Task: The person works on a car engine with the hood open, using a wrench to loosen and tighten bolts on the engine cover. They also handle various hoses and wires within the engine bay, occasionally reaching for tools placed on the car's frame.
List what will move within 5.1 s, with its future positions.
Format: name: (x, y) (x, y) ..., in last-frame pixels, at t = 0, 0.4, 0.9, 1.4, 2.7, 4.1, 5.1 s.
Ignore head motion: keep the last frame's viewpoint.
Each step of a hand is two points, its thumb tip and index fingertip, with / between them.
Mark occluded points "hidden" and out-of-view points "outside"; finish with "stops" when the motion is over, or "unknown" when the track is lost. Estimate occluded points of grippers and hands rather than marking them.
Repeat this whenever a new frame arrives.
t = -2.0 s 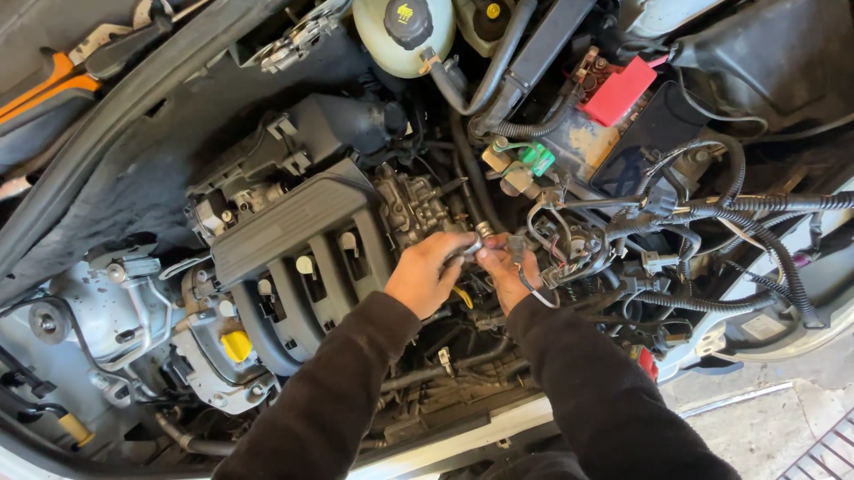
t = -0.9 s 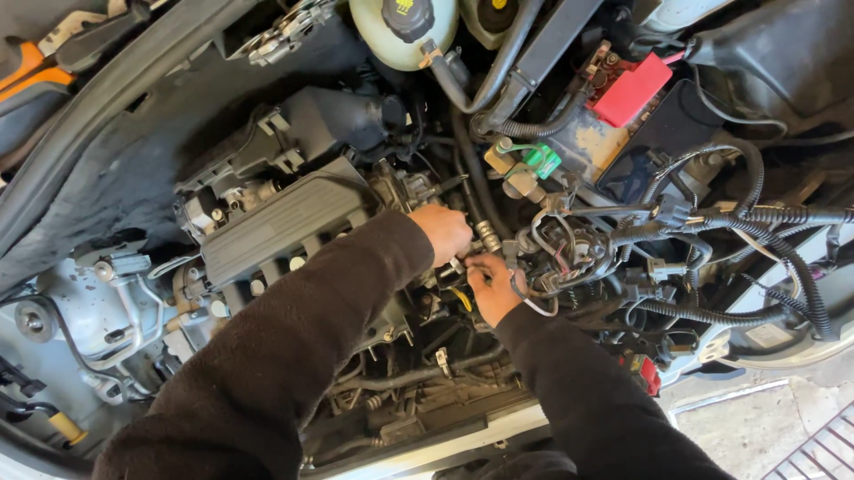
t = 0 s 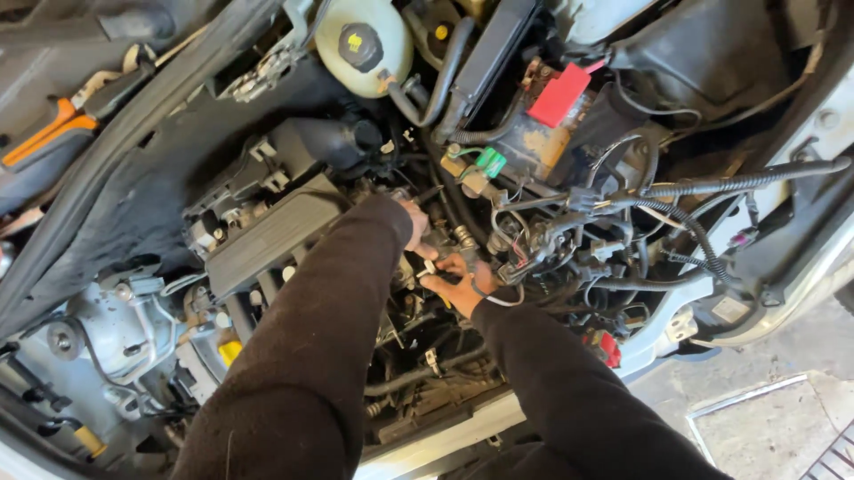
small chrome ratchet wrench: (428, 265) (429, 264) (426, 267) (426, 258) (434, 236) hidden hidden
left hand: (435, 259)/(413, 239) (433, 241)/(414, 232) (422, 236)/(417, 232) (409, 241)/(405, 240) (428, 245)/(432, 240) (416, 246)/(417, 240) (438, 228)/(434, 222)
right hand: (426, 284)/(439, 270) (433, 283)/(442, 270) (427, 283)/(439, 270) (431, 284)/(439, 259) (409, 302)/(442, 249) (418, 295)/(446, 255) (430, 298)/(440, 252)

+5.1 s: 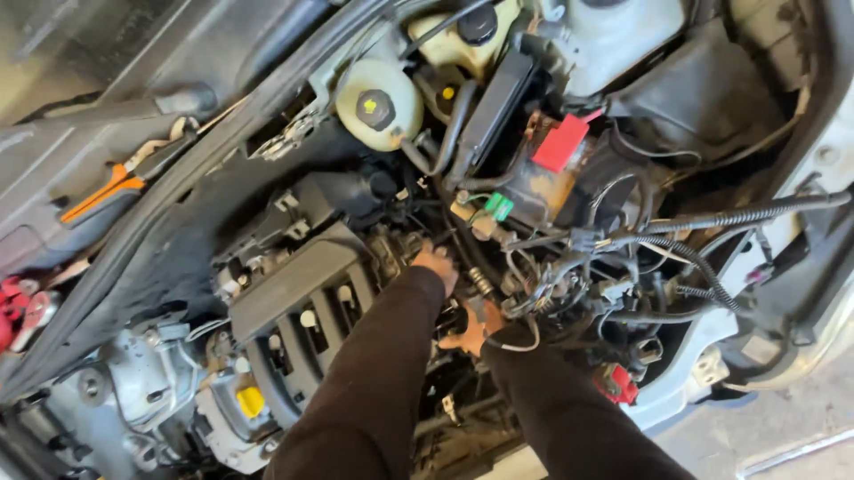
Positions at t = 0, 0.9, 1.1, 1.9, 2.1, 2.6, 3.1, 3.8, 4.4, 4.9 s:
small chrome ratchet wrench: hidden hidden hidden (32, 253) (28, 271) (28, 271) (28, 271) (28, 271) hidden hidden
left hand: (449, 272)/(445, 266) (456, 285)/(457, 284) (456, 287)/(458, 285) (53, 267)/(20, 258) (152, 291)/(122, 286) (423, 325)/(424, 318) stops
right hand: (442, 343)/(452, 295) (488, 305)/(485, 289) (495, 292)/(495, 279) (480, 295)/(479, 298) (475, 301)/(472, 302) (472, 295)/(473, 297) (477, 295)/(474, 295) (484, 291)/(478, 293) (467, 297)/(468, 295) (455, 301)/(461, 302)

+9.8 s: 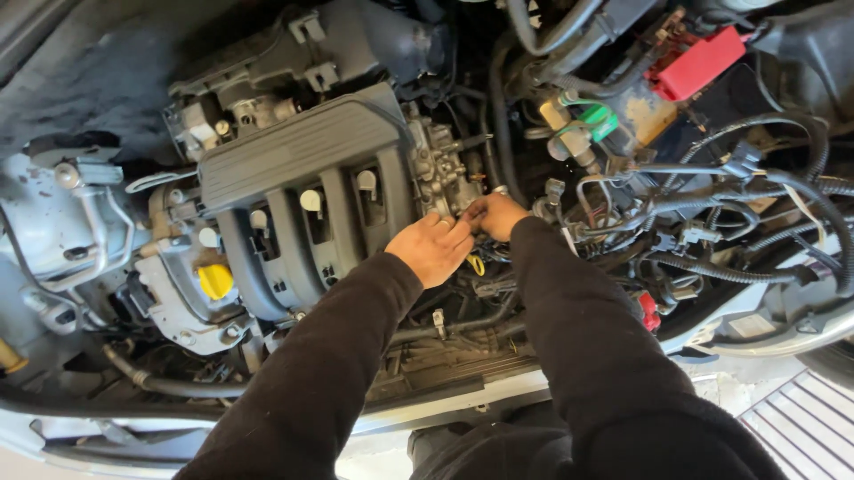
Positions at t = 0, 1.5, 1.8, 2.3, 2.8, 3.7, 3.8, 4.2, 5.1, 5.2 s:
right hand: (469, 226)/(467, 220) (476, 221)/(473, 220) (474, 223)/(471, 219) (472, 219)/(477, 219) (472, 220)/(477, 223) (472, 220)/(475, 215) (473, 210)/(477, 205) (462, 220)/(463, 224) (467, 226)/(468, 222) (468, 226)/(470, 224)

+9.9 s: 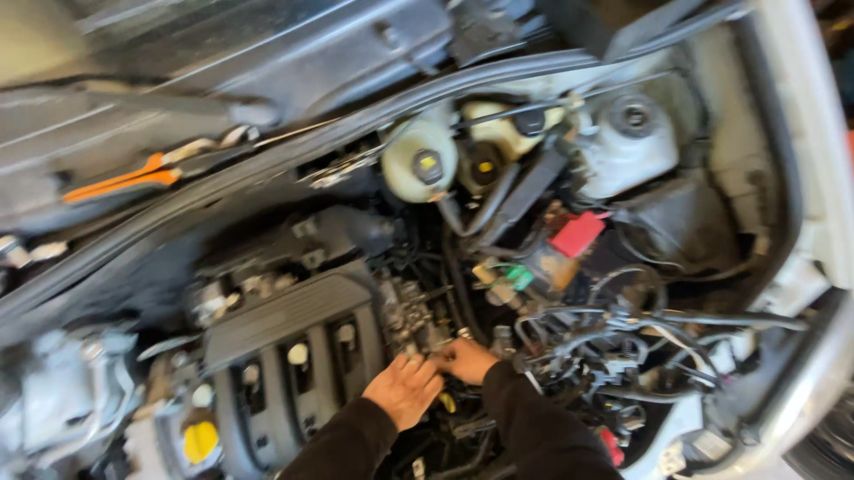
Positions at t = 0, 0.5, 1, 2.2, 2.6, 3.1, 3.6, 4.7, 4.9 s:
right hand: (437, 370)/(437, 365) (452, 362)/(451, 359) (452, 359)/(452, 359) (443, 363)/(445, 360) stops

